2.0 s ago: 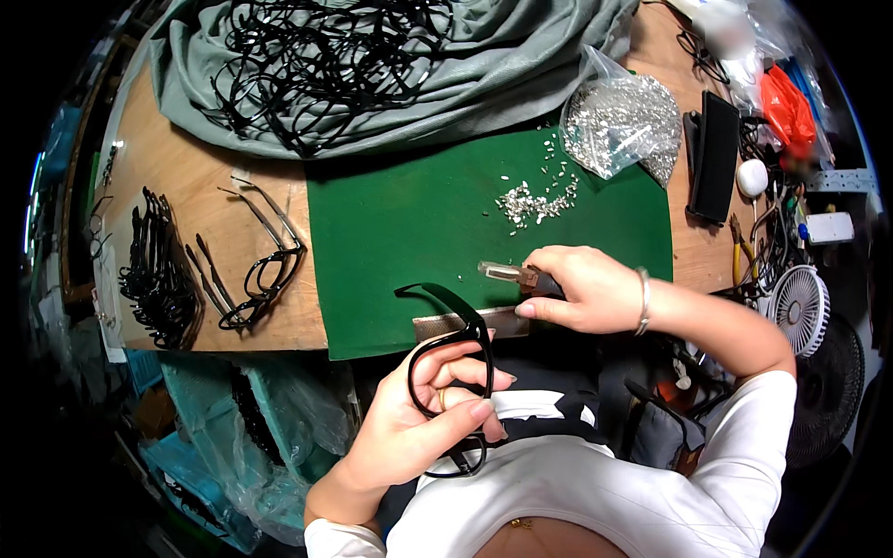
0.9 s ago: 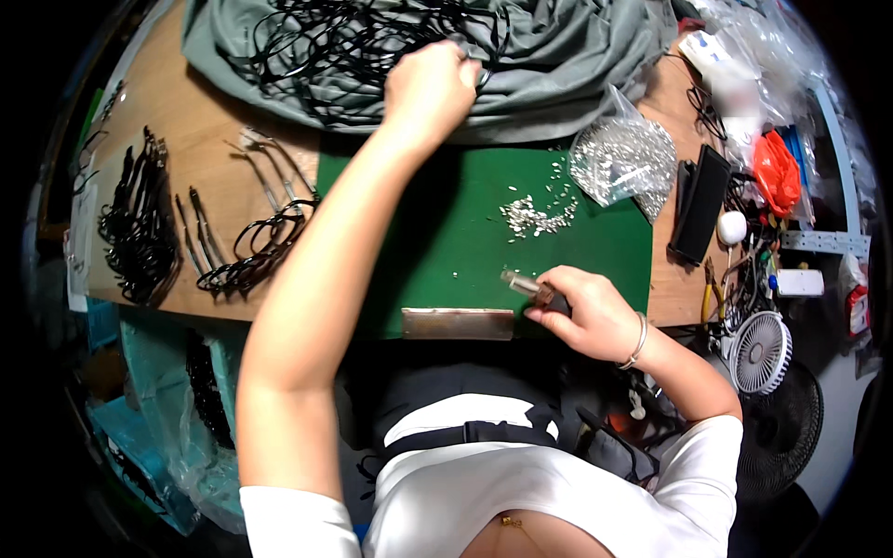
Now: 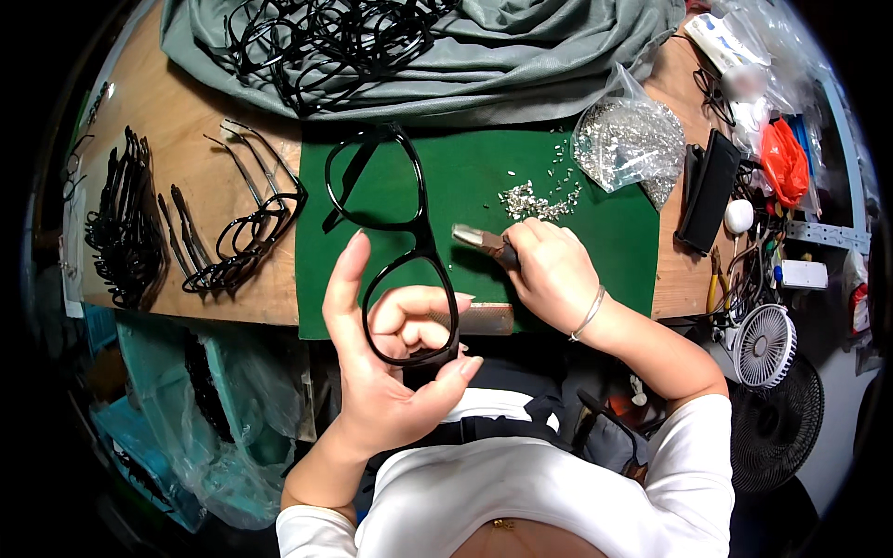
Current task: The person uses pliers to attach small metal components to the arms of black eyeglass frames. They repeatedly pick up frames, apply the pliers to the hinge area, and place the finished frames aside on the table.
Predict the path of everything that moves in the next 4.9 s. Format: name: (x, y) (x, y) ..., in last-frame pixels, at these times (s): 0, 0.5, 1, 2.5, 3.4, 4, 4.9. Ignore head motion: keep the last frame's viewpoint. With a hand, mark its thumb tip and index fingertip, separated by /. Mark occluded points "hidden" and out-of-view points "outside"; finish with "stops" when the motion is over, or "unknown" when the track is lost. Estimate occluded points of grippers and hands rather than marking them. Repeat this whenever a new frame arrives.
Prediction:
flat-jaw pliers with dark handles: (500, 248) (550, 278) (523, 275) (444, 258) (515, 263) (524, 351) (526, 280)
black eyeglass frame: (398, 246) (394, 243) (424, 238) (352, 311) (458, 341) (443, 391) (358, 260)
left hand: (469, 359)/(354, 238) (496, 333)/(393, 248) (500, 359)/(404, 231) (428, 385)/(343, 297) (487, 379)/(464, 306) (464, 418)/(474, 359) (388, 299)/(372, 243)
right hand: (513, 261)/(517, 248) (506, 316)/(514, 294) (497, 333)/(489, 329) (465, 273)/(467, 257) (484, 300)/(481, 309) (518, 388)/(527, 365) (512, 312)/(519, 289)

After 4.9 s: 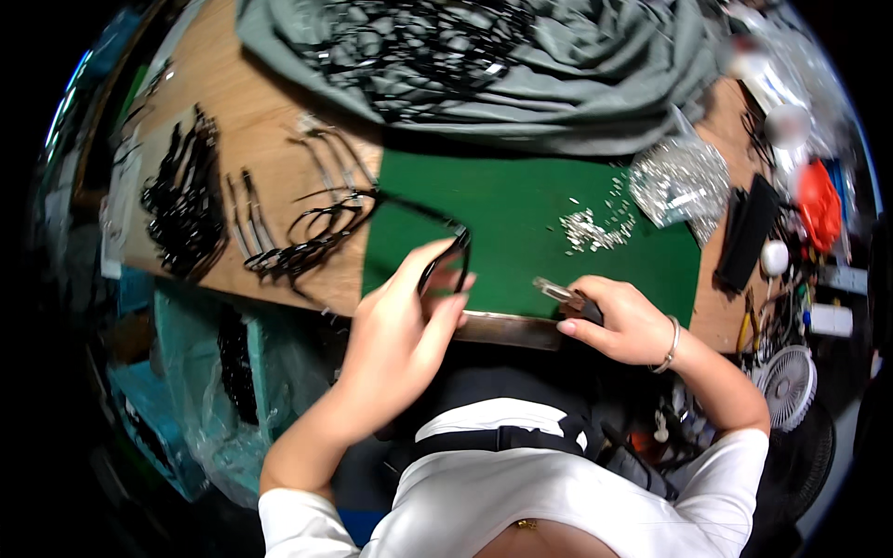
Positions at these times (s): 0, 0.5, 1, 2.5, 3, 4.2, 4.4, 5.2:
flat-jaw pliers with dark handles: (578, 301) (582, 301) (615, 306) (604, 295) (612, 300) (567, 376) (585, 361) (584, 279)
black eyeglass frame: (426, 265) (330, 207) hidden (335, 223) stops
black eyeglass frame: hidden hidden hidden (532, 249) (536, 249) (517, 262) (516, 258) (503, 340)
left hand: (459, 303)/(449, 250) (368, 202)/(356, 168) (475, 81)/(471, 88) (570, 356)/(523, 244) (577, 370)/(529, 243) (547, 381)/(493, 253) (547, 374)/(499, 251) (515, 382)/(513, 338)
right hand: (562, 329)/(570, 309) (565, 323)/(570, 304) (608, 325)/(614, 308) (573, 336)/(570, 339) (581, 344)/(572, 343) (560, 406)/(585, 383) (582, 404)/(580, 380) (593, 297)/(598, 283)

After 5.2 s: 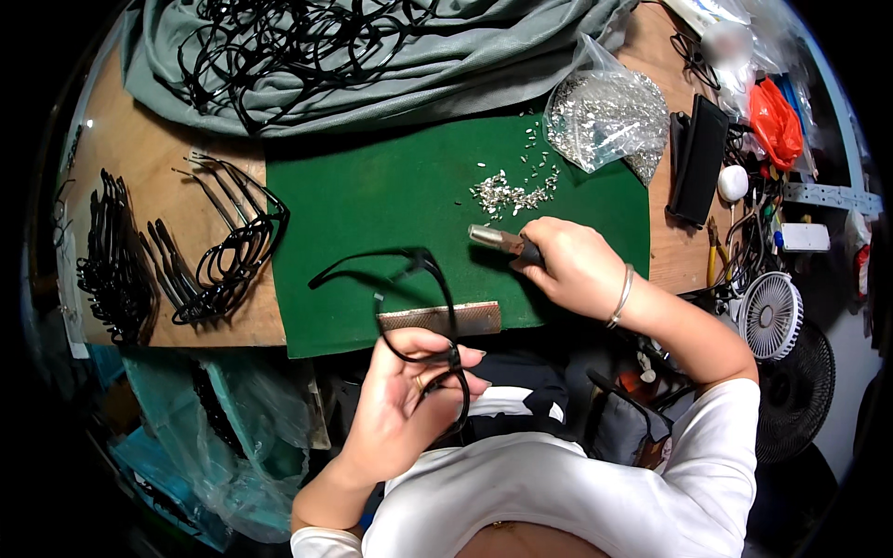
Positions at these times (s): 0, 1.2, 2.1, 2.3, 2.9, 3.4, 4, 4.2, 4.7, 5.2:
flat-jaw pliers with dark handles: (516, 247) (519, 285) (523, 335) (516, 270) (522, 251) (515, 251) (498, 245) (498, 259) (494, 272) (513, 229)
black eyeglass frame: (426, 342) (430, 392) (436, 395) (438, 387) (219, 242) hidden hidden hidden hidden hidden
nested stack of black eyeglass frames: (223, 261) (223, 261) (223, 261) (223, 261) (195, 253) (66, 211) (85, 254) (85, 254) hidden hidden
black eyeglass frame: hidden hidden hidden hidden hidden hidden hidden (312, 36) (245, 106) (319, 266)
left hand: (449, 385)/(436, 337) (454, 418)/(446, 337) (463, 417)/(463, 349) (460, 408)/(461, 337) (259, 242)/(214, 217) (96, 225)/(91, 208) (179, 179)/(181, 146) (360, 58)/(346, 45) (215, 104)/(256, 51) (406, 353)/(301, 273)
right hand: (531, 265)/(534, 249) (490, 348)/(496, 340) (524, 376)/(525, 337) (512, 314)/(520, 286) (507, 283)/(522, 269) (505, 281)/(517, 265) (493, 273)/(505, 255) (493, 290)/(504, 268) (515, 282)/(512, 232) (521, 244)/(520, 229)

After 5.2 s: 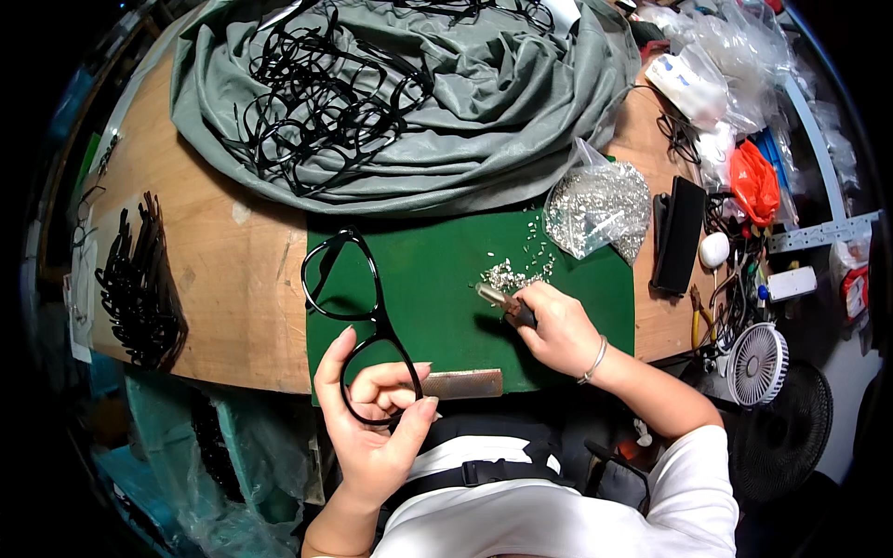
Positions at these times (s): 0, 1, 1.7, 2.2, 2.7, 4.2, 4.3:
flat-jaw pliers with dark handles: (513, 307) (527, 355) (505, 343) (521, 415) (509, 411) (517, 326) (513, 324)
black eyeglass frame: (363, 328) (398, 326) (424, 316) (411, 327) (417, 329) (464, 391) (464, 392)
left hand: (428, 400)/(347, 331) (484, 395)/(391, 333) (491, 412)/(411, 316) (470, 431)/(394, 328) (470, 424)/(402, 326) (489, 418)/(466, 366) (489, 419)/(467, 366)
right hand: (520, 320)/(520, 307) (487, 374)/(494, 360) (482, 396)/(480, 393) (513, 443)/(514, 425) (504, 440)/(517, 419) (479, 356)/(484, 356) (479, 357)/(485, 360)

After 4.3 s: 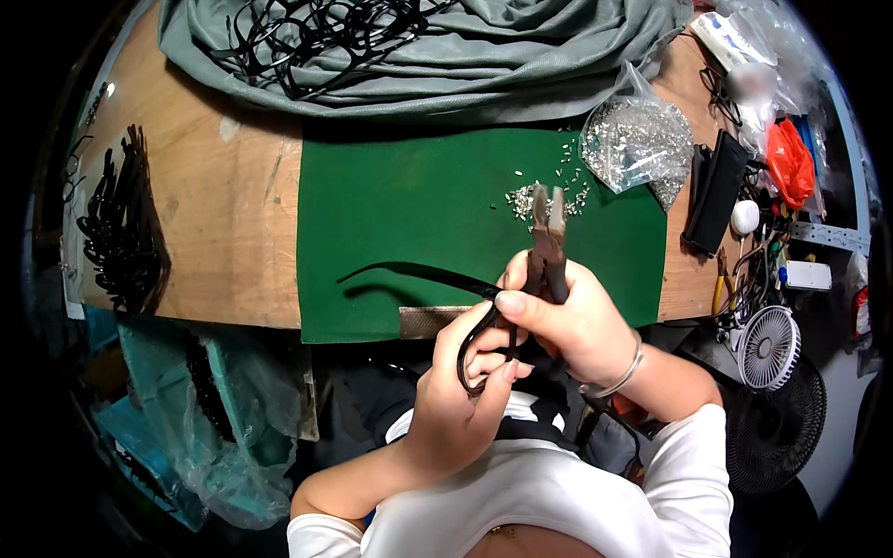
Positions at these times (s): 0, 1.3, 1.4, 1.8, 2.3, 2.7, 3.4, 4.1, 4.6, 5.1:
flat-jaw pliers with dark handles: (548, 257) (537, 350) (555, 341) (543, 274) (540, 293) (552, 292) (563, 278) (577, 299) (542, 372) (548, 308)
black eyeglass frame: (479, 335) (464, 398) (463, 397) (336, 258) (278, 248) stops
black eyeglass frame: hidden hidden hidden hidden (304, 54) (389, 236) (435, 247) (458, 241) stops
left hand: (506, 370)/(485, 304) (488, 423)/(496, 353) (488, 422)/(498, 351) (361, 311)/(352, 263) (336, 65)/(322, 57) (383, 355)/(331, 266) (510, 359)/(416, 245) (520, 371)/(437, 239) (510, 384)/(430, 253) (513, 363)/(445, 248)
right hand: (505, 294)/(510, 298) (533, 384)/(547, 355) (547, 377)/(552, 355) (533, 305)/(539, 290) (536, 316)/(541, 296) (567, 307)/(563, 262) (545, 302)/(548, 285) (547, 362)/(535, 345) (534, 403)/(552, 378) (541, 340)/(547, 315)

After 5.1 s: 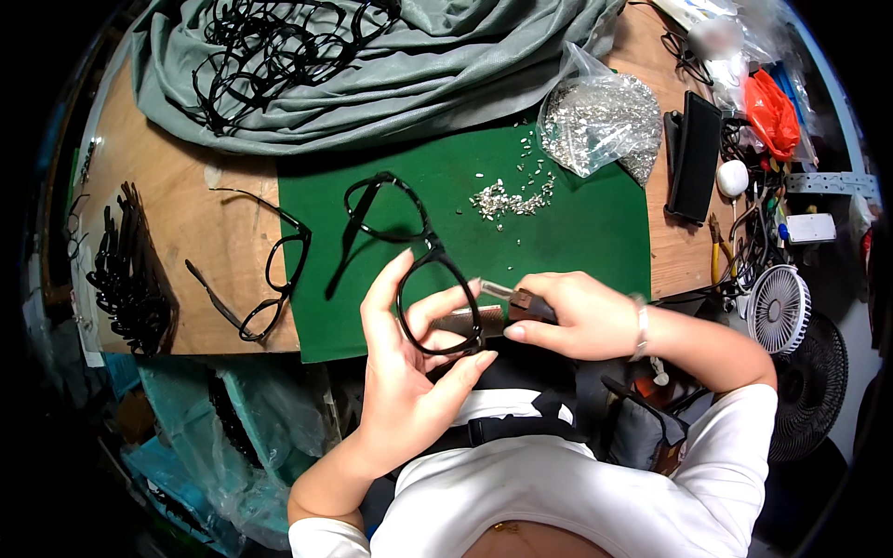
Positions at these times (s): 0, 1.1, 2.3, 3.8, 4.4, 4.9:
flat-jaw pliers with dark handles: (523, 303) (517, 282) (520, 346) (497, 298) (503, 262) (506, 264)
black eyeglass frame: (416, 259) (459, 341) (446, 396) (448, 392) (453, 369) (455, 374)
left hand: (485, 360)/(403, 262) (489, 363)/(456, 309) (470, 418)/(471, 357) (476, 409)/(473, 346) (488, 384)/(482, 329) (487, 391)/(483, 336)
right hand: (519, 335)/(525, 310) (470, 305)/(480, 306) (520, 382)/(532, 358) (470, 341)/(484, 334) (477, 306)/(485, 319) (479, 310)/(483, 326)

